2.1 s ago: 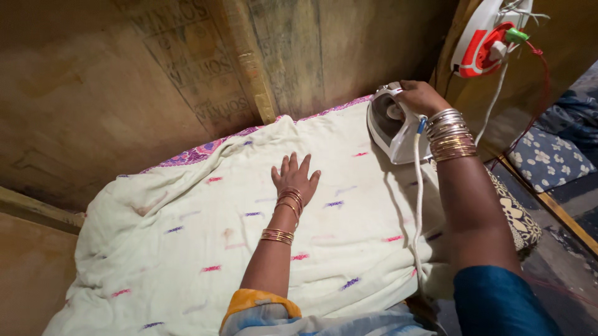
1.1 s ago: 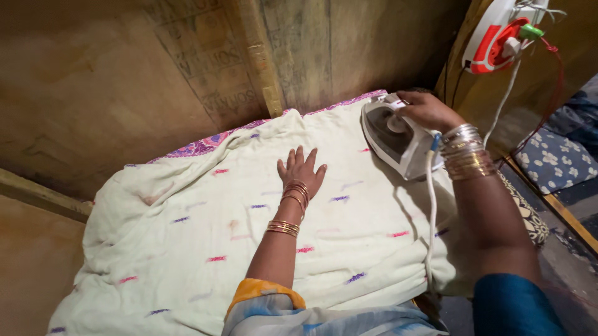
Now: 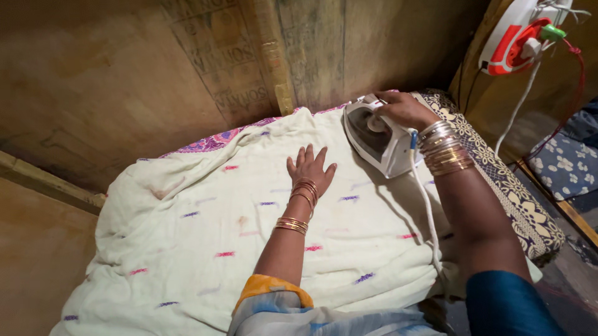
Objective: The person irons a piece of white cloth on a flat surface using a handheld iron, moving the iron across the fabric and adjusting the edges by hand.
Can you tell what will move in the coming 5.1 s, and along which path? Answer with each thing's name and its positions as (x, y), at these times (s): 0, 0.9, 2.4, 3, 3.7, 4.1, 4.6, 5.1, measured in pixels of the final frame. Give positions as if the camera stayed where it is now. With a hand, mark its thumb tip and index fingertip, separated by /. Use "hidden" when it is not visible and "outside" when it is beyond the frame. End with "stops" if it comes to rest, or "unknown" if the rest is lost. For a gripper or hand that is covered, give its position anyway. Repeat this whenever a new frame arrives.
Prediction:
white and grey electric iron: (379, 137) (372, 146) (349, 152) (364, 177) (340, 154) (354, 178) (324, 160) (343, 189)
left hand: (334, 166)/(324, 148) (334, 166)/(324, 147) (313, 160)/(300, 145) (304, 160)/(292, 148) (302, 160)/(289, 146) (295, 159)/(283, 147) (288, 162)/(278, 147) (284, 176)/(269, 158)
right hand: (377, 112)/(377, 97) (370, 119)/(367, 104) (343, 128)/(339, 110) (359, 154)/(351, 134) (332, 129)/(329, 111) (350, 158)/(342, 136) (317, 139)/(312, 121) (334, 167)/(326, 146)

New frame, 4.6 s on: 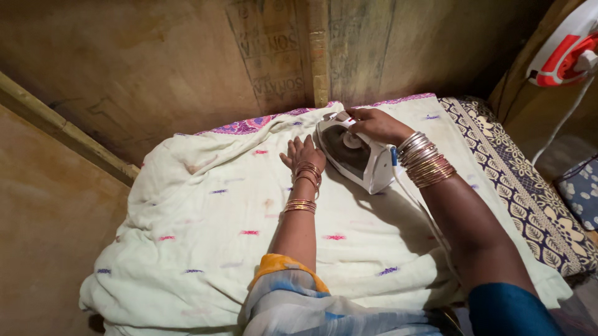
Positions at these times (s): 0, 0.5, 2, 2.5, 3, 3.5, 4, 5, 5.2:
white and grey electric iron: (355, 152) (372, 181) (322, 169) (301, 153) (323, 189) (287, 173) (291, 193) (312, 237) (323, 237)
left hand: (316, 151)/(308, 136) (312, 164)/(298, 146) (270, 183)/(251, 166) (268, 182)/(251, 164) (255, 181)/(243, 166) (244, 182)/(235, 166) (242, 183)/(233, 167) (233, 184)/(226, 168) (216, 177)/(207, 162)
right hand: (352, 130)/(347, 113) (367, 158)/(360, 137) (314, 146)/(307, 130) (288, 131)/(289, 116) (314, 169)/(305, 149) (276, 154)/(270, 135) (279, 172)/(273, 153) (310, 226)/(286, 201) (320, 228)/(294, 201)

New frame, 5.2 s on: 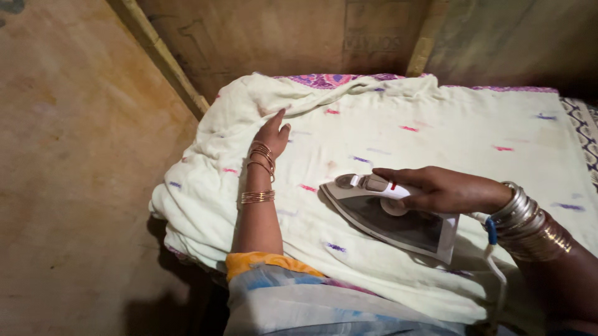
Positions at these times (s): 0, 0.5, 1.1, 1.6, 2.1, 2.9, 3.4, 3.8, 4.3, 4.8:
white and grey electric iron: (396, 215) (323, 187) (350, 176) (372, 165) (402, 170) (374, 137) (411, 156) (380, 131) (420, 167) (434, 183)
left hand: (289, 124)/(283, 107) (247, 110)/(243, 101) (279, 119)/(275, 109) (302, 126)/(296, 109) (339, 147)/(330, 125) (325, 137)/(316, 117) (327, 137)/(316, 118) (344, 152)/(336, 128) (336, 148)/(327, 126) (376, 149)/(378, 136)
right hand: (398, 205)/(373, 170) (317, 176)/(301, 147) (349, 159)/(340, 130) (369, 140)/(363, 114) (404, 145)/(398, 122) (367, 110)/(364, 91) (414, 128)/(410, 104) (377, 105)/(379, 82) (423, 140)/(418, 113) (436, 150)/(428, 131)

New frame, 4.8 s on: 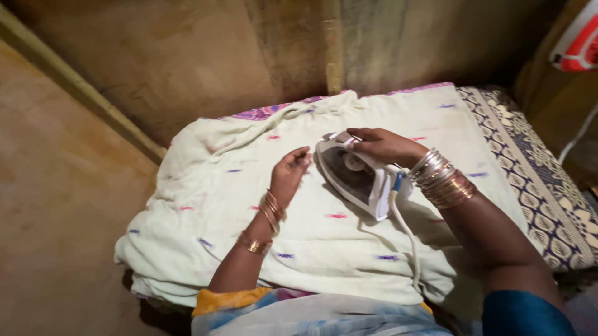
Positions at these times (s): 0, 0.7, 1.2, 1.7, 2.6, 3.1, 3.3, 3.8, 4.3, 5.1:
white and grey electric iron: (360, 175) (364, 179) (344, 202) (334, 200) (318, 224) (318, 212) (320, 209) (364, 188) (425, 179) (423, 182)
left hand: (310, 158)/(311, 146) (359, 157)/(327, 140) (337, 175)/(323, 149) (330, 174)/(314, 146) (310, 199)/(299, 166) (307, 187)/(296, 154) (308, 184)/(296, 151) (363, 155)/(346, 119) (448, 141)/(427, 120) (388, 184)/(384, 150)
right hand: (350, 147)/(346, 133) (452, 126)/(463, 118) (452, 131)/(469, 131) (466, 132)/(470, 131) (500, 204)/(528, 189) (504, 250)/(518, 209) (522, 276)/(530, 237) (462, 207)/(459, 168) (438, 174)/(446, 137) (427, 166)/(432, 136)

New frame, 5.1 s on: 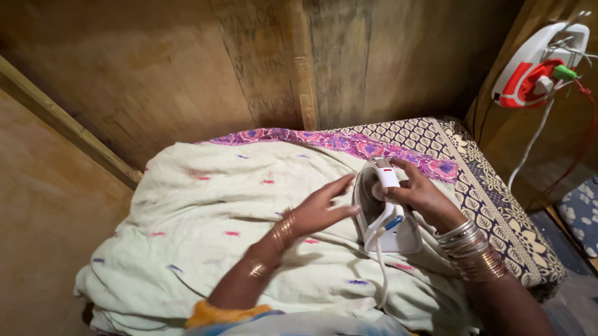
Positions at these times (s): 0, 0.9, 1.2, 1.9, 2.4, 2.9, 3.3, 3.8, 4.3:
white and grey electric iron: (385, 207) (447, 205) (452, 209) (470, 206) (379, 227) (379, 229) (379, 226) (385, 224) (387, 225)
white cloth with purple border: (280, 224) (287, 235) (281, 241) (290, 235) (293, 229) (281, 232) (290, 226) (302, 216) (297, 222)
left hand: (353, 211)/(349, 178) (235, 257)/(230, 252) (219, 297)/(209, 292) (361, 325)/(373, 313) (380, 203)/(372, 183) (377, 215)/(362, 180) (375, 216)/(361, 178) (384, 213)/(367, 175) (385, 206)/(369, 172)
right hand: (387, 193)/(391, 164) (460, 187)/(463, 162) (465, 193)/(466, 171) (484, 202)/(488, 170) (377, 206)/(376, 177) (434, 169)/(442, 167) (444, 141)/(446, 133) (442, 235)/(472, 205) (439, 267)/(475, 241)

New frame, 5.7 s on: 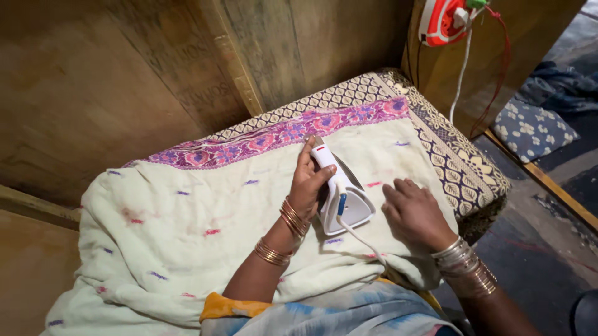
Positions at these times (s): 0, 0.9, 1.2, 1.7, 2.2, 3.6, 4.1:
white and grey electric iron: (338, 189) (374, 197) (384, 182) (383, 179) (386, 177) (408, 177) (389, 152)
left hand: (331, 168)/(314, 139) (375, 225)/(368, 174) (327, 251)/(337, 205) (237, 190)/(220, 180) (361, 270)/(352, 254) (329, 133)/(322, 116) (361, 242)/(369, 206)
right hand: (386, 207)/(386, 187) (378, 189)/(373, 160) (391, 166)/(390, 141) (389, 164)/(384, 142) (388, 162)/(383, 136) (423, 169)/(411, 142) (393, 136)/(388, 115)

